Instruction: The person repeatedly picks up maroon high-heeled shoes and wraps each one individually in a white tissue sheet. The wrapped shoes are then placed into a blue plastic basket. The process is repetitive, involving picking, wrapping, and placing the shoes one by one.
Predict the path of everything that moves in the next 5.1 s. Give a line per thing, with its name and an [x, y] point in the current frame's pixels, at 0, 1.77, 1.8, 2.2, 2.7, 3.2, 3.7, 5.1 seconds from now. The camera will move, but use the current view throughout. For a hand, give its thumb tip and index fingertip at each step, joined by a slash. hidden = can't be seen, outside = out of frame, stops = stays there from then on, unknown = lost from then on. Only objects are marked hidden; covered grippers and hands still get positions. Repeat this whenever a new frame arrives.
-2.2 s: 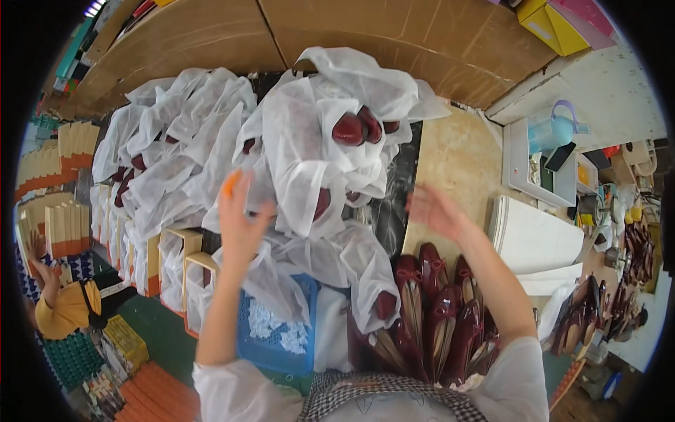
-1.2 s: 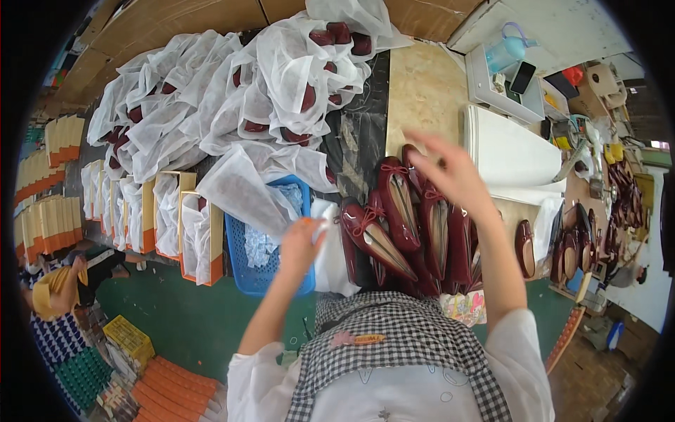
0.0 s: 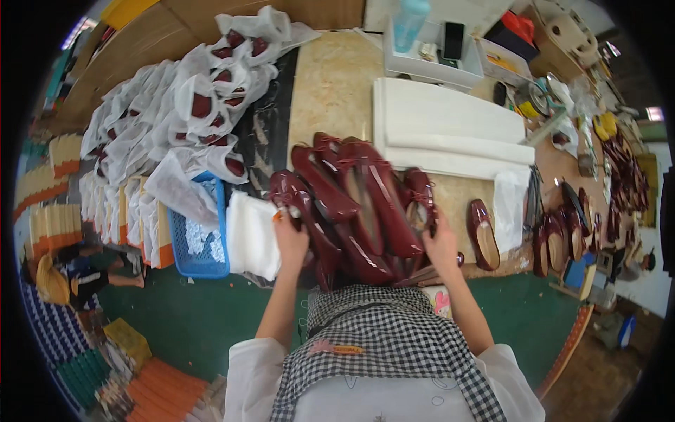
maroon shoe with bow: [301, 216] [255, 160] [257, 160] [260, 177] stops
maroon shoe with bow and black sole: [420, 206] [360, 104] [362, 103] [346, 88] [331, 99] stops
maroon shoe with bow: [325, 185] [311, 192] [311, 192] [313, 191] [313, 190] [275, 131] [266, 136] hidden
maroon shoe with bow: [382, 195] [334, 190] [334, 190] [334, 190] [345, 192] [308, 118] [303, 95] [303, 95]
maroon shoe with bow: hidden [297, 220] [297, 220] [297, 220] [297, 220] [297, 220] [307, 221] [282, 154]
maroon shoe with bow: hidden hidden hidden hidden hidden [352, 227] [365, 246] [322, 136]
left hand: [302, 226]/[290, 211] [270, 183]/[262, 169] [275, 187]/[267, 172] [323, 212]/[305, 188] [306, 187]/[297, 165] [249, 179]/[246, 161] [320, 242]/[310, 237] [399, 267]/[395, 255]
right hand: [428, 229]/[439, 204] [354, 94]/[324, 92] [357, 92]/[324, 89] [345, 78]/[338, 75] [365, 228]/[374, 185] [324, 125]/[324, 99] [393, 264]/[397, 254] [441, 238]/[441, 230]

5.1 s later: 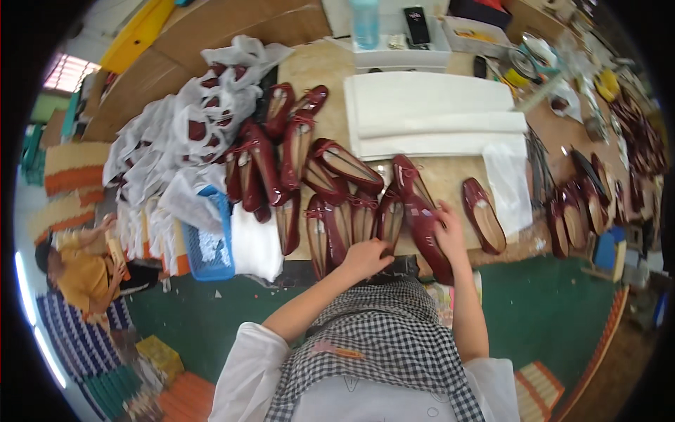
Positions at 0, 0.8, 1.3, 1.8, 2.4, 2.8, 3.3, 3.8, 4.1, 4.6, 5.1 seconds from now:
maroon square-toed shoe: [483, 215] [486, 218] [397, 203] [400, 194] [430, 206] [439, 208] stops
white tissue sheet: hidden hidden hidden hidden hidden [249, 248] [258, 240] [254, 241] [220, 254] [201, 256] [207, 239]
maroon shoe with bow: [319, 234] [319, 234] [319, 234] [319, 234] [319, 234] [319, 234] [319, 234] [319, 234] [306, 242] [274, 266] [219, 257]
left hand: [390, 259]/[387, 247] [322, 279]/[321, 268] [396, 223]/[386, 215] [405, 213]/[368, 206] [423, 238]/[409, 219] [301, 262]/[299, 257] [295, 249]/[289, 243] [286, 243]/[282, 244] [228, 252]/[233, 249] [192, 256]/[199, 261] [215, 236]/[216, 237]
right hand: [434, 225]/[433, 217] [457, 217]/[468, 195] [456, 244]/[462, 225] [565, 224]/[573, 213] [466, 221]/[465, 199] [480, 216]/[479, 199] [392, 262]/[386, 246] [375, 248]/[369, 234] [305, 267]/[303, 256] [248, 241]/[245, 231] [272, 259]/[252, 242]

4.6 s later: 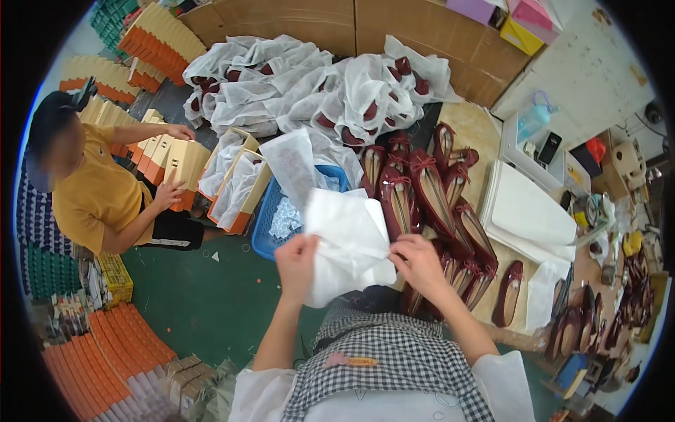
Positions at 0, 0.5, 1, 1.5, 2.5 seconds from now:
white tissue sheet: [346, 245] [354, 229] [270, 44] stops
maroon shoe with bow: [413, 290] [406, 267] [262, 50] hidden hidden
white tissue sheet: hidden hidden [289, 207] [338, 216] [343, 174]
maroon shoe with bow: [430, 192] [430, 192] [430, 192] [412, 218] [419, 188]
left hand: [318, 234]/[320, 244] [359, 229]/[354, 229] [277, 208]/[288, 221] [336, 210]/[332, 209] [343, 187]/[340, 184]
right hand: [394, 254]/[395, 243] [445, 289]/[432, 266] [300, 212]/[300, 207] [421, 261]/[427, 228] [417, 225]/[430, 200]

